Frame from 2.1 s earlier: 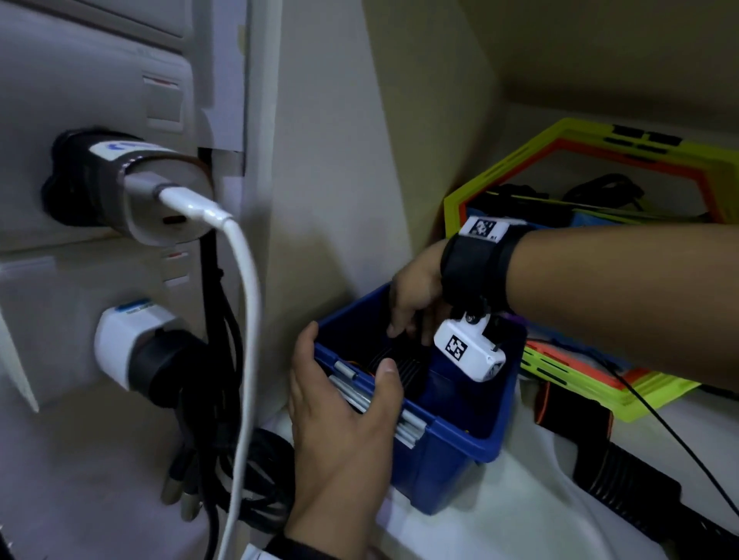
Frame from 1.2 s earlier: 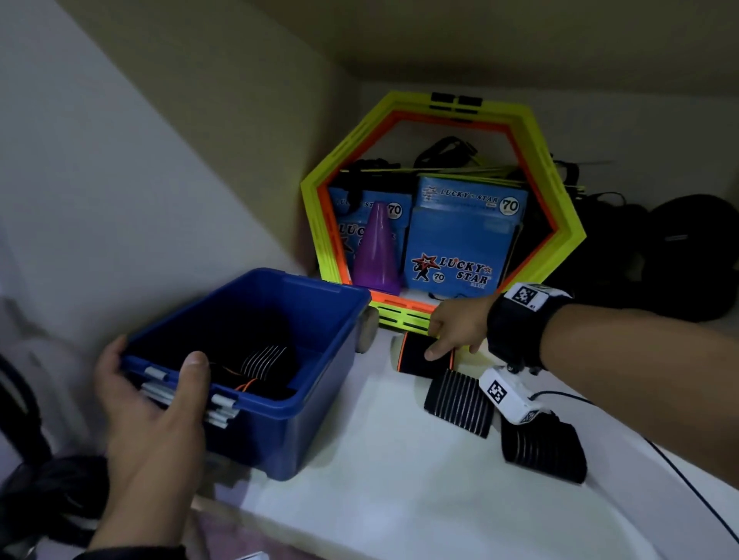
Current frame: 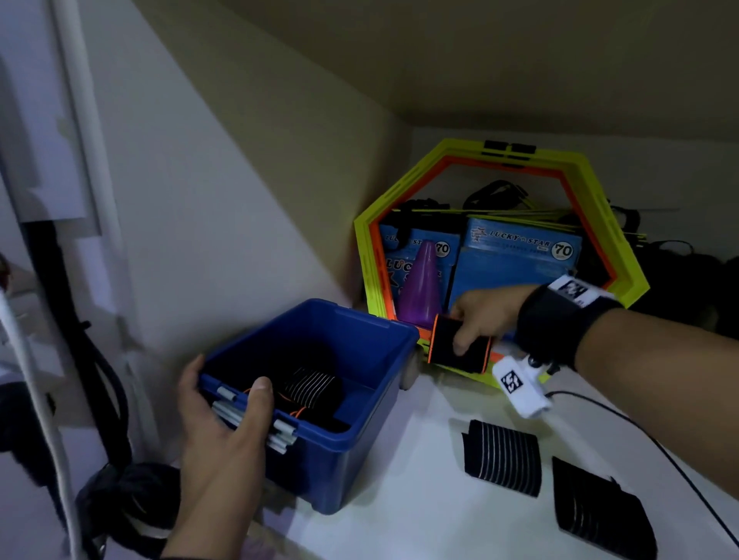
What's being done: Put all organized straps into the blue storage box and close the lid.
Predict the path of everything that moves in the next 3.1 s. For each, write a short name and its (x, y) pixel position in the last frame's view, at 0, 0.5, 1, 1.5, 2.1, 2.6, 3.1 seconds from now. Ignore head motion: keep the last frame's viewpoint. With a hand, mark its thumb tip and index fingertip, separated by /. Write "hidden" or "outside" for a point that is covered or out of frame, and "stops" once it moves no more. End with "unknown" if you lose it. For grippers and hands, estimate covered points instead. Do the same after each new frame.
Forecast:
blue storage box: (314, 402) (309, 403) (291, 413) (268, 409) (281, 414) (303, 398) (310, 400)
rolled black strap with orange edges: (460, 344) (347, 329) hidden hidden hidden (344, 402) (344, 402)
left hand: (261, 378)/(204, 353) (265, 381)/(203, 351) (266, 387)/(198, 350) (258, 390)/(186, 350) (262, 391)/(204, 349) (262, 387)/(208, 352) (254, 378)/(211, 352)
right hand: (457, 356)/(463, 347) (365, 334)/(350, 327) unknown

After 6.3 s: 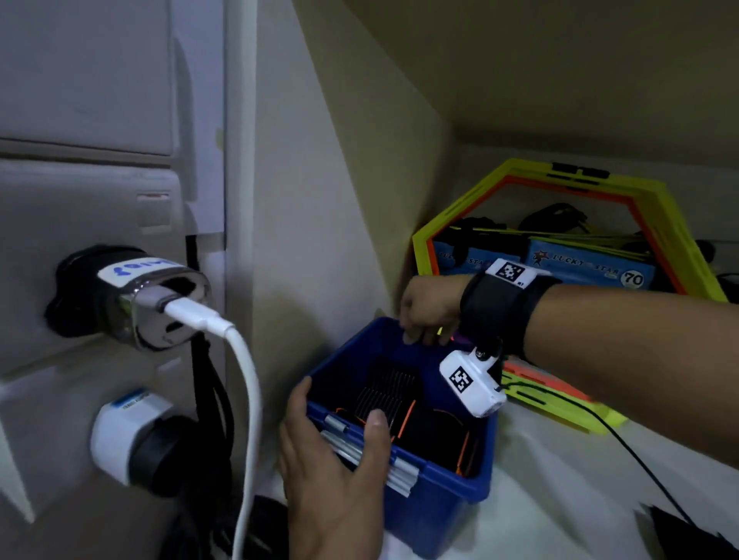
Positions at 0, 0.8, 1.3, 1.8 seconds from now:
rolled black strap with grey stripes: (691, 539) outside (700, 533) (686, 492)
left hand: (388, 422)/(315, 371) (370, 411)/(325, 379) unknown
right hand: (406, 344)/(413, 336) outside/(683, 534) unknown

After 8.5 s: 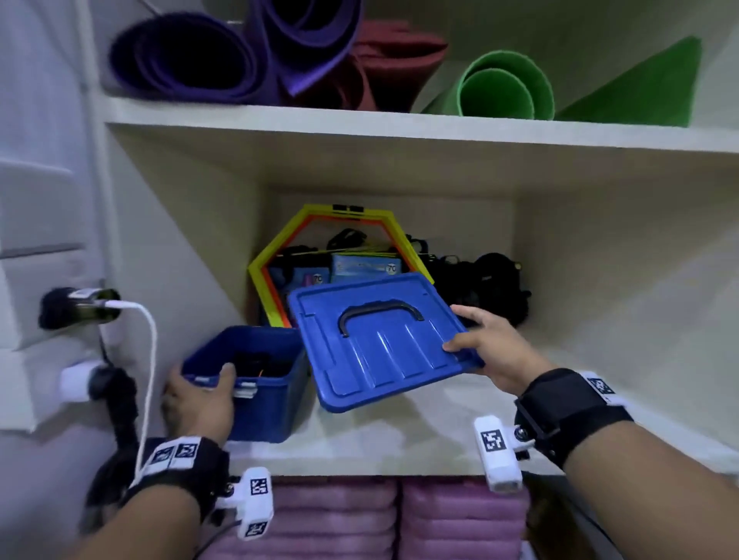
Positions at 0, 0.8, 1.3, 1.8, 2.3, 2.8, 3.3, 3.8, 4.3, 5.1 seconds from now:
blue storage box: (248, 383) (293, 398) (292, 392) (292, 396) (356, 397) (375, 392) (374, 396) stops
blue lid with black handle: (381, 337) (330, 332) (327, 318) (336, 320) (373, 328) (371, 347) (369, 354) (372, 353) stops
left hand: (228, 366)/(183, 369) (229, 361)/(217, 368) (224, 377)/(215, 373) (223, 379)/(220, 373) (286, 367)/(287, 360) (314, 350)/(316, 354) (316, 355)/(312, 354) (296, 357)/(298, 351) (316, 362)/(312, 360) (323, 345)/(315, 360)
right hand: (445, 352)/(447, 312) (376, 332)/(371, 312) (371, 322)/(369, 305) (383, 324)/(381, 304) (422, 333)/(419, 314) (415, 350)/(417, 338) (430, 350)/(431, 349) (434, 353)/(432, 353) (436, 356)/(435, 358) (424, 353)/(435, 358)

